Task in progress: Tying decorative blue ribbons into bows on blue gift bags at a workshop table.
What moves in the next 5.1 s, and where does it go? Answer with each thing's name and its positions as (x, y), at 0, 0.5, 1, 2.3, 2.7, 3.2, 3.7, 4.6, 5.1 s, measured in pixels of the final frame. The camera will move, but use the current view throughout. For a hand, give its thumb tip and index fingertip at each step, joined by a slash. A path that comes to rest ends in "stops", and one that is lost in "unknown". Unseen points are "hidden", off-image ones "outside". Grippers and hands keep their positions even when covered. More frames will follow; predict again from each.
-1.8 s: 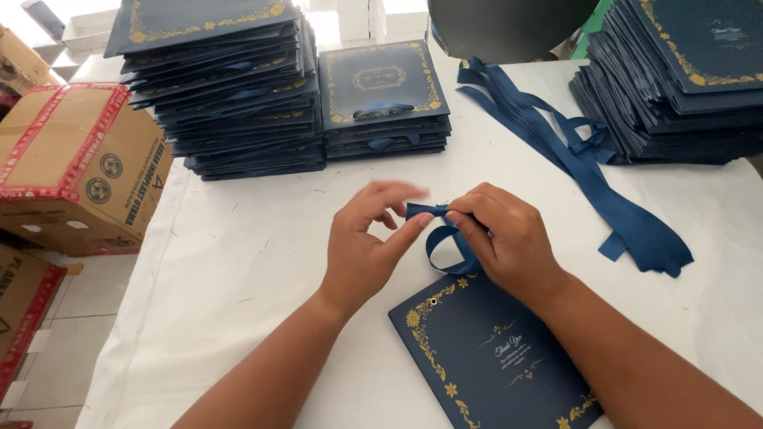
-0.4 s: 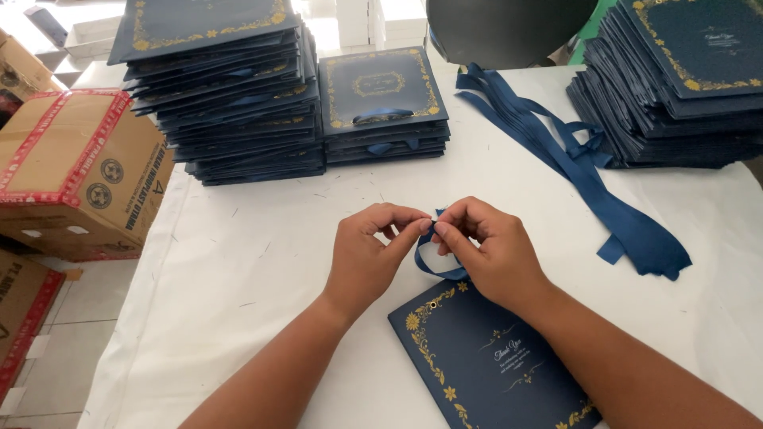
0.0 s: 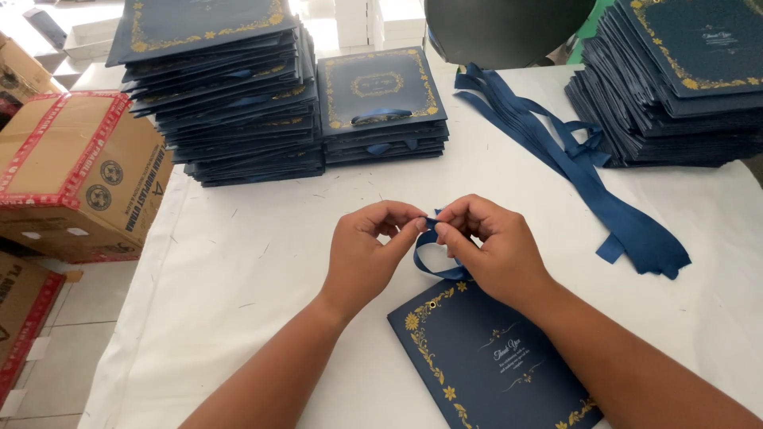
blue satin ribbon: (428, 247) (428, 247) (429, 247) (429, 251) (429, 253) (457, 239) (608, 299) (565, 294) (561, 294)
left hand: (423, 221)/(424, 213) (421, 222)/(422, 214) (424, 227)/(430, 217) (419, 235)/(426, 229) (425, 230)/(425, 223) (452, 288)/(413, 272) (444, 304)/(437, 299) (425, 291)/(454, 310) (438, 307)/(452, 309)
right hand: (440, 228)/(438, 228) (440, 230)/(436, 229) (439, 232)/(437, 227) (432, 235)/(429, 235) (435, 233)/(435, 230) (534, 186)/(539, 181) outside (472, 315)/(478, 320) (465, 320)/(471, 328)

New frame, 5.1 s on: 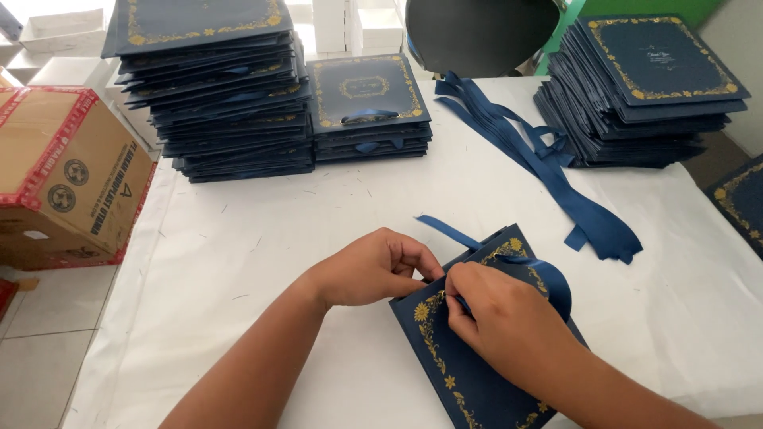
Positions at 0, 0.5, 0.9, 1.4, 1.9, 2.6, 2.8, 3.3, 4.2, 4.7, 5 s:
navy gift bag with gold border: (492, 336) (489, 331) (481, 345) (478, 353) (454, 341) (438, 343) stops
blue satin ribbon: (539, 269) (544, 268) (419, 262) (446, 286) (432, 280) (435, 262) (428, 258) (424, 273) (419, 268) stops
left hand: (431, 286)/(444, 287) (431, 275)/(438, 280) (372, 210)/(376, 198) (388, 246)/(356, 260) (387, 248)/(374, 250) (420, 272)/(413, 258) (411, 268)/(407, 272) (394, 232)/(380, 249) (391, 239)/(377, 249) (392, 241)/(374, 252) (396, 242)/(379, 257)
right hand: (454, 298)/(460, 305) (449, 291)/(457, 296) (413, 305)/(426, 272) (456, 201)/(462, 208) (431, 233)/(444, 241) (435, 276)/(472, 259) (450, 269)/(455, 265) (441, 215)/(444, 229) (433, 212)/(443, 220) (433, 229)/(443, 238) (437, 216)/(445, 227)

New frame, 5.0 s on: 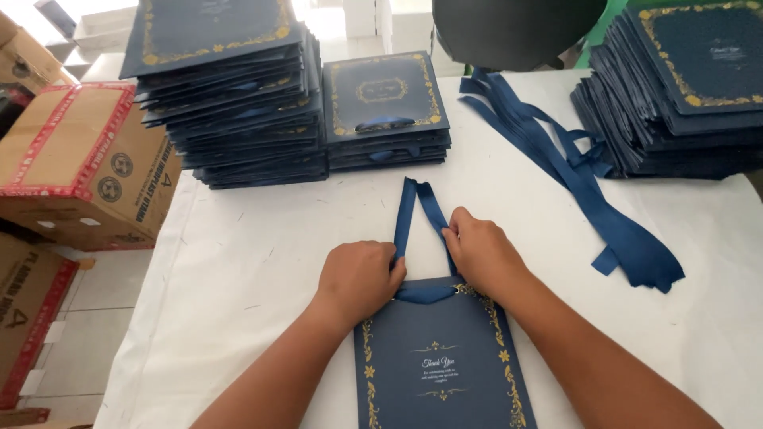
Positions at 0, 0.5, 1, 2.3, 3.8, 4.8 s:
navy gift bag with gold border: (439, 369) (439, 369) (439, 369) (439, 369) (436, 372) (432, 293)
blue satin ribbon: (426, 286) (424, 292) (418, 220) (406, 224) (406, 230) (398, 203)
left hand: (402, 260)/(386, 273) (391, 246)/(375, 259) (407, 209)/(393, 200) (392, 196)/(401, 198) (402, 203)/(401, 204) (382, 205)/(384, 168)
right hand: (448, 232)/(457, 242) (452, 217)/(461, 226) (430, 209)/(437, 213) (406, 206)/(412, 175) (392, 213)/(391, 210) (395, 198)/(397, 209)

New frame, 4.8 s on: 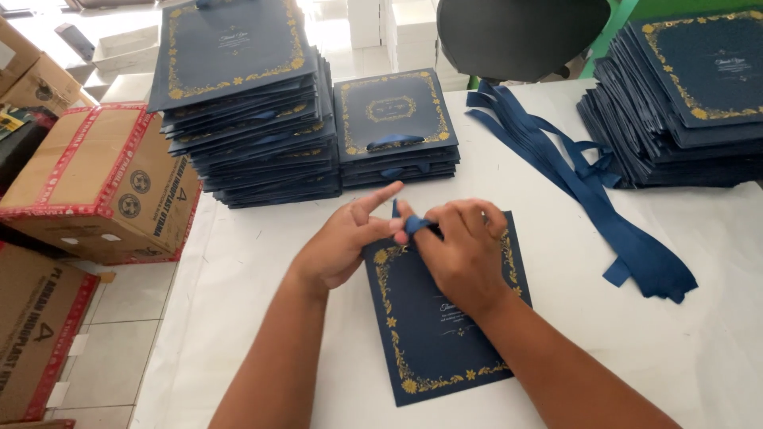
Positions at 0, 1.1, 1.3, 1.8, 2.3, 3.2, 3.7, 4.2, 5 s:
navy gift bag with gold border: (448, 310) (441, 325) (443, 325) (442, 323) (443, 318) (447, 312) (447, 312) (453, 311) (457, 310)
blue satin ribbon: (414, 224) (399, 244) (397, 254) (399, 237) (405, 232) (415, 231) (413, 228) (412, 227) (417, 218)
left hand: (397, 225)/(398, 187) (394, 255)/(385, 199) (398, 256)/(387, 199) (399, 235)/(383, 167) (402, 232)/(393, 173) (413, 213)/(416, 197) (407, 212)/(410, 209) (406, 211)/(410, 209) (406, 212)/(409, 188)
right hand: (411, 221)/(413, 231) (400, 253)/(407, 256) (406, 256)/(411, 255) (411, 233)/(411, 242) (418, 230)/(414, 234) (423, 220)/(421, 218) (420, 221)/(422, 216) (422, 216)/(414, 221) (421, 219)/(416, 221)

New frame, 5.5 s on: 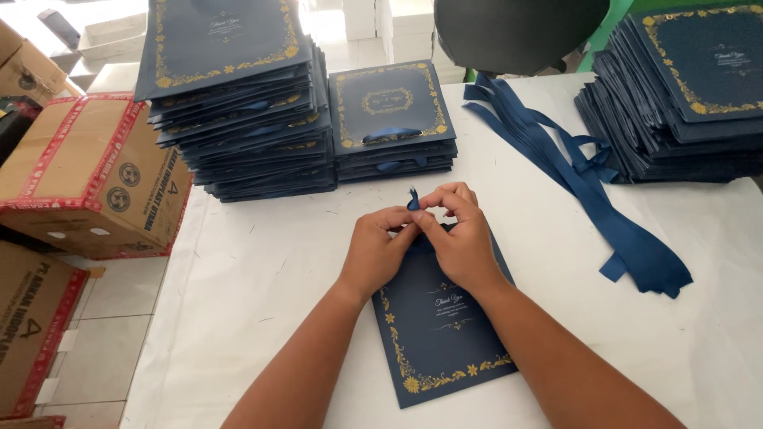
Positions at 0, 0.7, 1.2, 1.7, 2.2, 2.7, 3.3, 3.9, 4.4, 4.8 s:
navy gift bag with gold border: (448, 306) (449, 306) (449, 306) (449, 305) (449, 306) (449, 305) (448, 306) (474, 318) (549, 395) (571, 396)
blue satin ribbon: (414, 207) (421, 205) (420, 219) (425, 221) (426, 232) (426, 224) (426, 233) (483, 213) outside outside
left hand: (424, 223)/(431, 216) (424, 220)/(424, 208) (415, 216)/(426, 219) (417, 223)/(427, 224) (414, 222)/(423, 222) (418, 222)/(427, 225) (417, 226)/(427, 222) (419, 244)/(419, 254) outside outside
right hand: (415, 212)/(421, 210) (420, 206)/(425, 206) (427, 199)/(425, 199) (415, 220)/(421, 208) (425, 212)/(428, 209) (439, 200)/(437, 203) (429, 219)/(434, 217) (522, 162)/(533, 159) (566, 392)/(543, 323) outside

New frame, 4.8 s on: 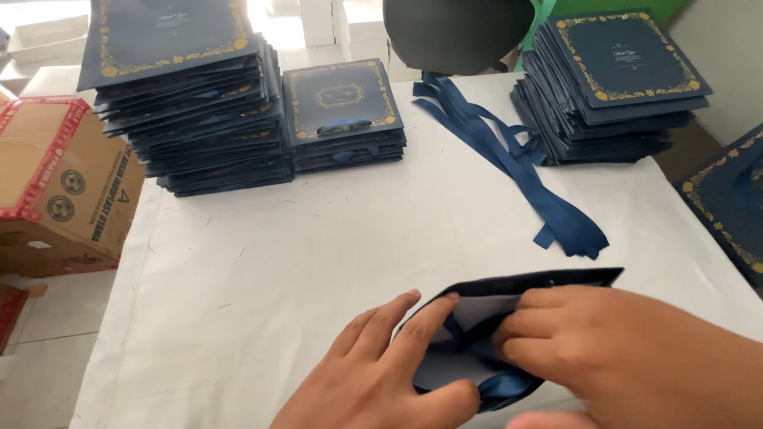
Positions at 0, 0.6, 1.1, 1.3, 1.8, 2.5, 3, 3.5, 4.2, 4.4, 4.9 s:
navy gift bag with gold border: (501, 334) (468, 302) (472, 305) (473, 303) (465, 244) (443, 140) (377, 54) (337, 95) stops
blue satin ribbon: (498, 379) (345, 122) stops
navy gift bag with gold border: (625, 57) (625, 57) (625, 57) (625, 57) (625, 57) (625, 57) (625, 57) (625, 57) (625, 57) (625, 57) (626, 82)
left hand: (444, 402)/(447, 398) (421, 359)/(432, 344) (407, 339)/(414, 330) (415, 340)/(421, 282) (362, 227)/(362, 201) (353, 206)/(369, 203) (369, 212)/(379, 214) (369, 214)/(377, 219) (375, 218)/(381, 225) stops
right hand: outside/(515, 377) (494, 374)/(475, 319) (528, 324)/(512, 282) (522, 334)/(520, 305) (650, 279)/(534, 223) (490, 154)/(492, 153) outside (308, 38)/(311, 32) (329, 67)/(326, 34) (434, 67)/(434, 26) (638, 142)/(630, 83)

